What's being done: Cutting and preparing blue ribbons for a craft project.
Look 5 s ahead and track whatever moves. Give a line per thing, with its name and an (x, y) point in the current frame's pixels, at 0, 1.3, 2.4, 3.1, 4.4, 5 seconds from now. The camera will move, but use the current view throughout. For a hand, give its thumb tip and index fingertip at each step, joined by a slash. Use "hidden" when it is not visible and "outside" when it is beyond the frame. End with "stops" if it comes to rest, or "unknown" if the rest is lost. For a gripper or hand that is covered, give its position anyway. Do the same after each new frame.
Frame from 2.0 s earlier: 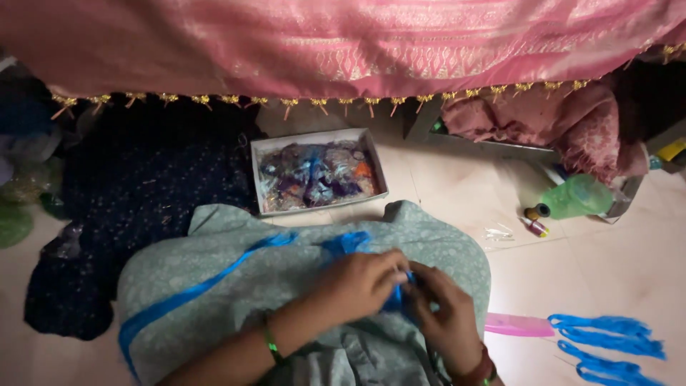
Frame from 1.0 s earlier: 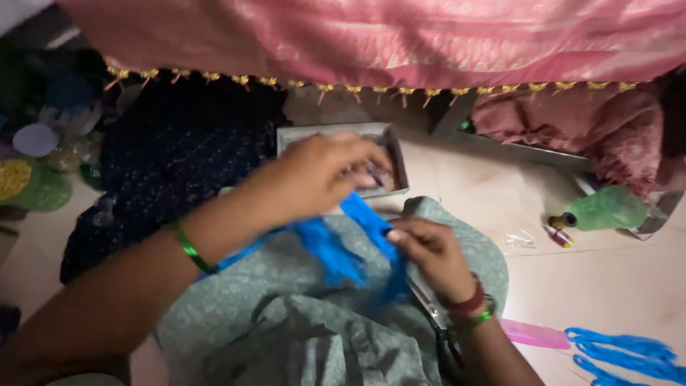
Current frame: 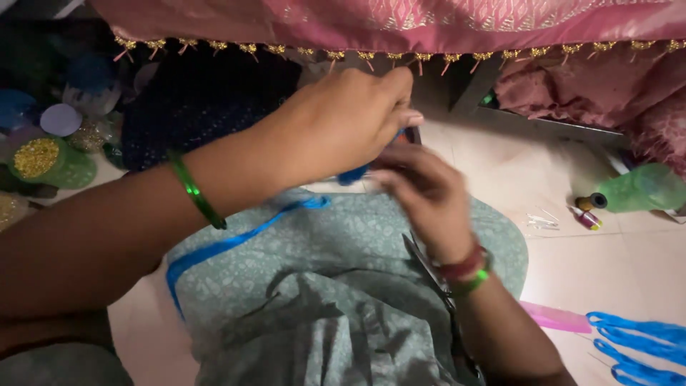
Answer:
thick blue thread bundle: (356, 174) (392, 185) (403, 157) (386, 188) (408, 203) (410, 205)
left hand: (413, 116)/(390, 99) (410, 184)/(411, 172) (387, 143)/(391, 122) (421, 172)/(413, 161) (421, 195)/(418, 182) (406, 206)/(408, 195)
right hand: (382, 178)/(382, 161) (414, 195)/(416, 170) (499, 228)/(496, 222) (479, 196)/(484, 165) (459, 214)/(465, 182) (494, 235)/(480, 242)

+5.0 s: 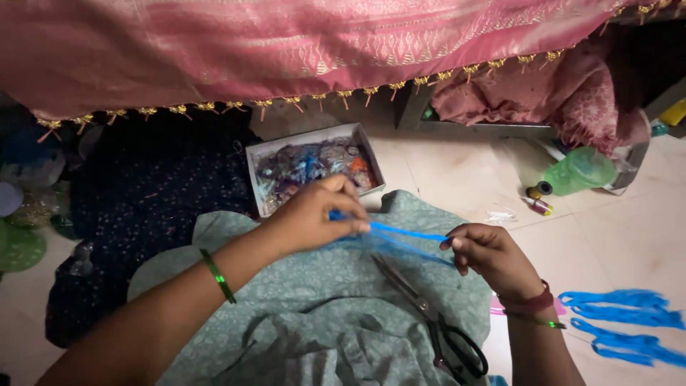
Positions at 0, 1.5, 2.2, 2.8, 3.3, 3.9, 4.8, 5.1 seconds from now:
thick blue thread bundle: (370, 232) (345, 271) (347, 256) (313, 222) (322, 194) (309, 235) (332, 205) (376, 205)
left hand: (363, 236)/(364, 224) (357, 231)/(357, 239) (367, 217)/(366, 222) (328, 156)/(326, 168) (290, 148)/(295, 157) (316, 175)/(319, 183) (218, 177)/(223, 184) (257, 186)/(263, 189)
right hand: (454, 245)/(444, 252) (420, 226)/(426, 228) unknown

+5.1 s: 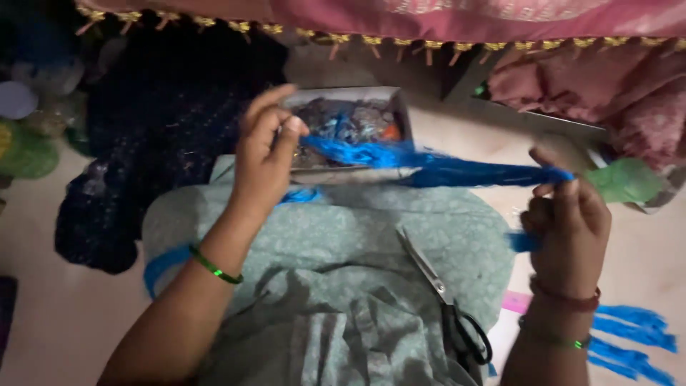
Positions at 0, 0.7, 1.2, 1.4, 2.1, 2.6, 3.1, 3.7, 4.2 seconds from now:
thick blue thread bundle: (423, 165) (509, 190) (507, 192) (440, 160) (386, 180) (382, 199) (390, 198) (388, 204) (390, 205)
left hand: (297, 121)/(301, 127) (487, 347)/(476, 342) (422, 274)/(431, 274) (336, 157)/(341, 161) (350, 188)/(353, 199) (367, 197)/(358, 199) (375, 198)/(365, 202) (373, 208)/(363, 210) (374, 213)/(365, 215)
right hand: (561, 180)/(535, 183) (645, 157)/(625, 160) (634, 127)/(613, 134) (609, 118)/(583, 141) (475, 131)/(476, 144) (457, 185)/(455, 186) (418, 168)/(420, 166) (439, 165)/(435, 168) (442, 173)/(439, 174)

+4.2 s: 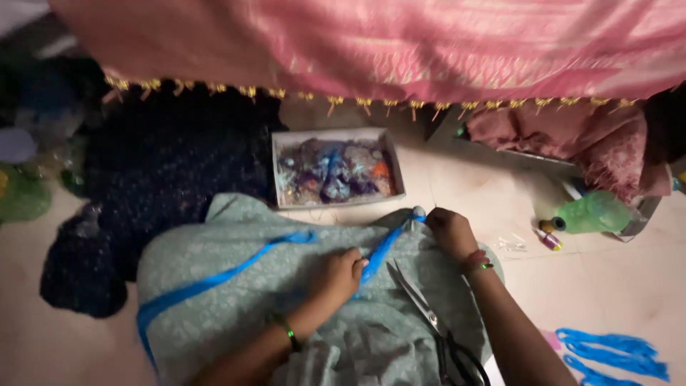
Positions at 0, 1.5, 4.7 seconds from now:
thick blue thread bundle: (381, 252) (348, 247) (348, 247)
thin blue thread strand: hidden (385, 241) (603, 319)
left hand: (366, 261)/(357, 262) (331, 226)/(332, 233) (308, 313)/(300, 307)
right hand: (429, 220)/(427, 221) (442, 261)/(436, 263) outside

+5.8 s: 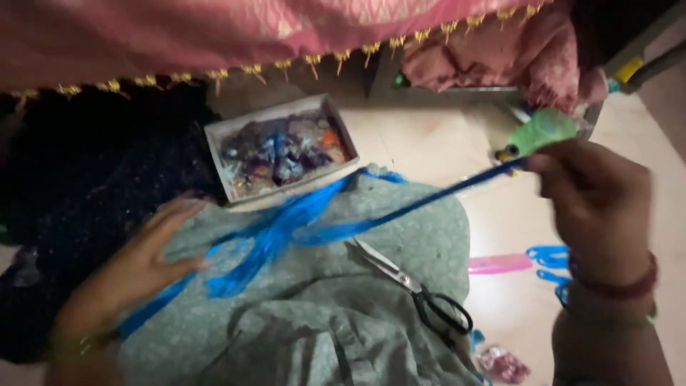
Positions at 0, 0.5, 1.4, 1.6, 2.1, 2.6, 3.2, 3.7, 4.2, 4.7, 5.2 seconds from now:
thin blue thread strand: (423, 200) (471, 234) (422, 229) (428, 226) (417, 238) (426, 220) (268, 225) (256, 227) (249, 218) (265, 205) (255, 205)
pink comb: (499, 263) (499, 263) (491, 251) (474, 261) (481, 244) (485, 289) stops
black-handled scissors: (407, 282) (407, 282) (407, 282) (407, 282) (407, 282) (407, 282) (407, 282) (407, 282) (407, 282) (436, 309) (402, 265)
left hand: (208, 258)/(206, 201) (406, 233)/(412, 245) (378, 234)/(374, 237) (381, 240)/(375, 242) (366, 242)/(360, 245) (348, 216)/(344, 215) (191, 238)/(177, 224) (353, 248)/(353, 241) (340, 235)/(335, 235) (348, 186)/(343, 188) (343, 189)/(345, 191)
right hand: (551, 160)/(547, 158) (552, 223)/(545, 229) (492, 270)/(491, 259) (479, 256)/(476, 243) (484, 265)/(486, 251) (362, 216)/(354, 219) (341, 212)/(339, 220) (373, 238)/(367, 241) (425, 243)/(423, 233) (459, 359)/(456, 327) (431, 319)/(425, 319)

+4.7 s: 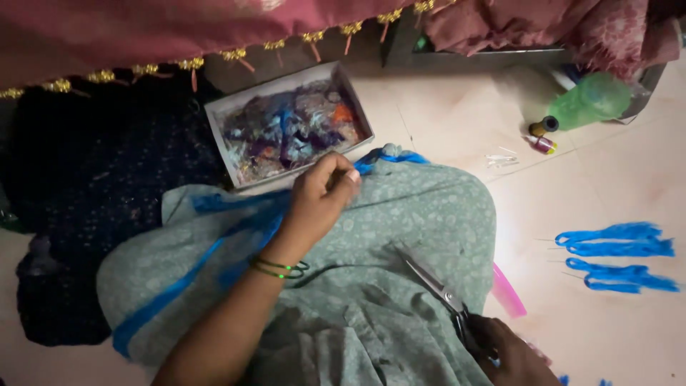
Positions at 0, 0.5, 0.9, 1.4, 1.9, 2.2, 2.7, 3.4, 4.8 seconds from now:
thin blue thread strand: (263, 200) (253, 199) (262, 198) (265, 205) (272, 188) (260, 196) (251, 200) (220, 220) (215, 223)
black-handled scissors: (450, 298) (416, 259) (398, 251) (417, 266) stops
sewing needle: hidden hidden hidden hidden hidden hidden hidden (351, 213) (332, 220)
left hand: (355, 176)/(350, 178) (350, 178)/(352, 180) (360, 196)/(362, 198) (352, 191)/(353, 191) (361, 207)/(356, 208) (359, 204)/(355, 208) (347, 211)/(343, 210) (325, 213)/(329, 209) (316, 226)/(317, 219)
right hand: (473, 350)/(471, 317) (446, 321)/(439, 315) (414, 318)/(419, 306) (487, 297)/(482, 278) (495, 156)/(496, 156) (489, 153)/(493, 150) (495, 155)/(496, 155) (385, 212)/(369, 191) (346, 238)/(345, 215)

